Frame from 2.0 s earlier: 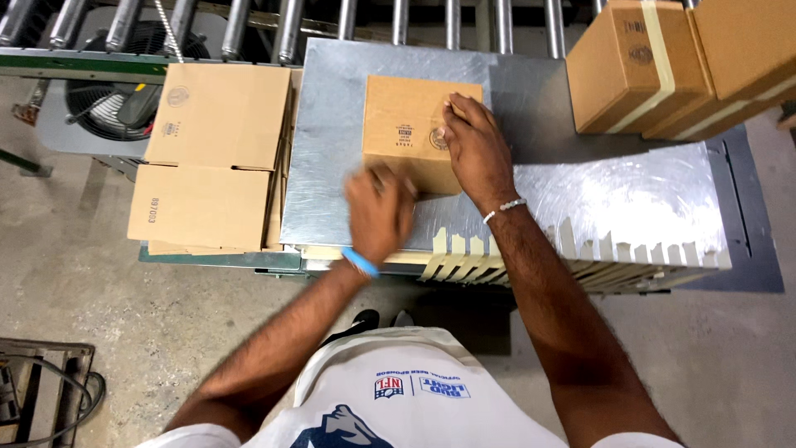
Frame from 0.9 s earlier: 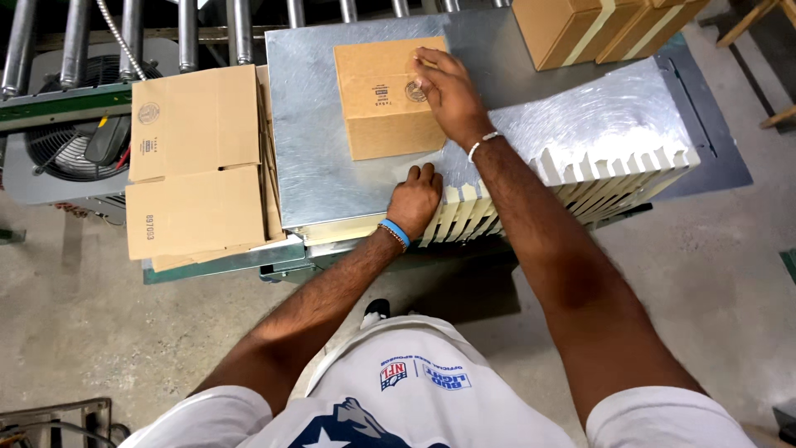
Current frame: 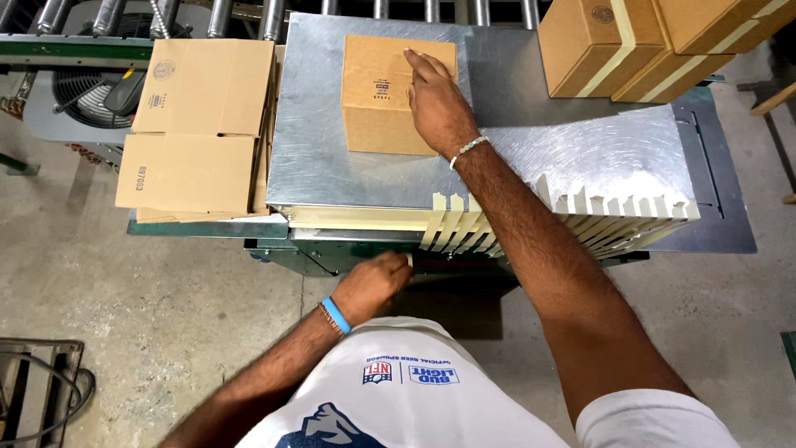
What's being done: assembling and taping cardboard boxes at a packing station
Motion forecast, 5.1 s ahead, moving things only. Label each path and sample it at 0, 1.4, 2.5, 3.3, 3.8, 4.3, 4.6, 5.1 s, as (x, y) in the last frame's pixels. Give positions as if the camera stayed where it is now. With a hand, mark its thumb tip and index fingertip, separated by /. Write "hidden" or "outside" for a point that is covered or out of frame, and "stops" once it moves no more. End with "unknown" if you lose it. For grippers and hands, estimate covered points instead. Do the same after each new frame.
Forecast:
strip of cream masking tape: (409, 260) (390, 64) (391, 69) (381, 49) (393, 49) (386, 30) outside (388, 37)
left hand: (398, 280)/(409, 268) (343, 29)/(322, 23) (350, 90)/(334, 96) (359, 72)/(351, 35) (369, 93)/(371, 60) stops
right hand: (411, 86)/(411, 61) (418, 93)/(434, 98) (424, 67)/(434, 80) (424, 67)/(438, 81) (452, 67)/(466, 69) (448, 23)/(461, 37) outside (458, 45)/(475, 52)

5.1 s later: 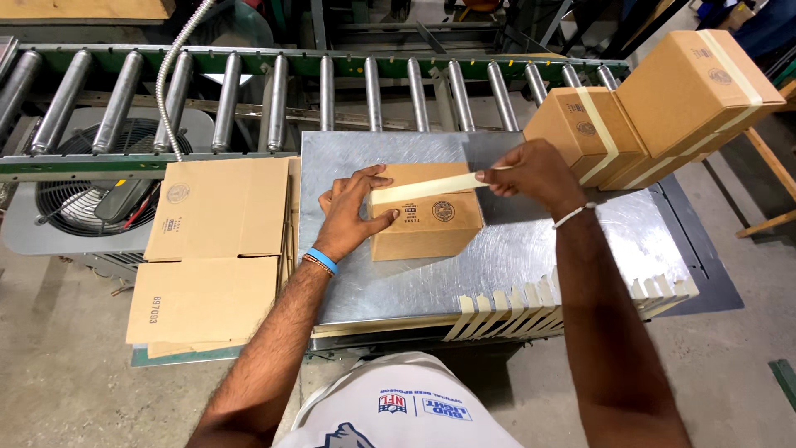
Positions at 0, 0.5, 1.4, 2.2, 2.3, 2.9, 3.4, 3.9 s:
strip of cream masking tape: (429, 188) (425, 196) (425, 198) (426, 199) (428, 198) (416, 198) (418, 197) (422, 191)
left hand: (396, 218)/(391, 186) (395, 217)/(390, 186) (394, 216)/(392, 185) (487, 240)/(451, 196) (464, 234)/(426, 191) (390, 229)/(364, 204) (387, 227)/(364, 193) (372, 195)/(366, 189)
right hand: (479, 176)/(492, 177) (469, 188)/(481, 189) (469, 193)/(488, 203) (468, 193)/(482, 204) (468, 193)/(482, 204) (462, 212)/(461, 226) (477, 189)/(473, 206) (438, 258)/(453, 187)

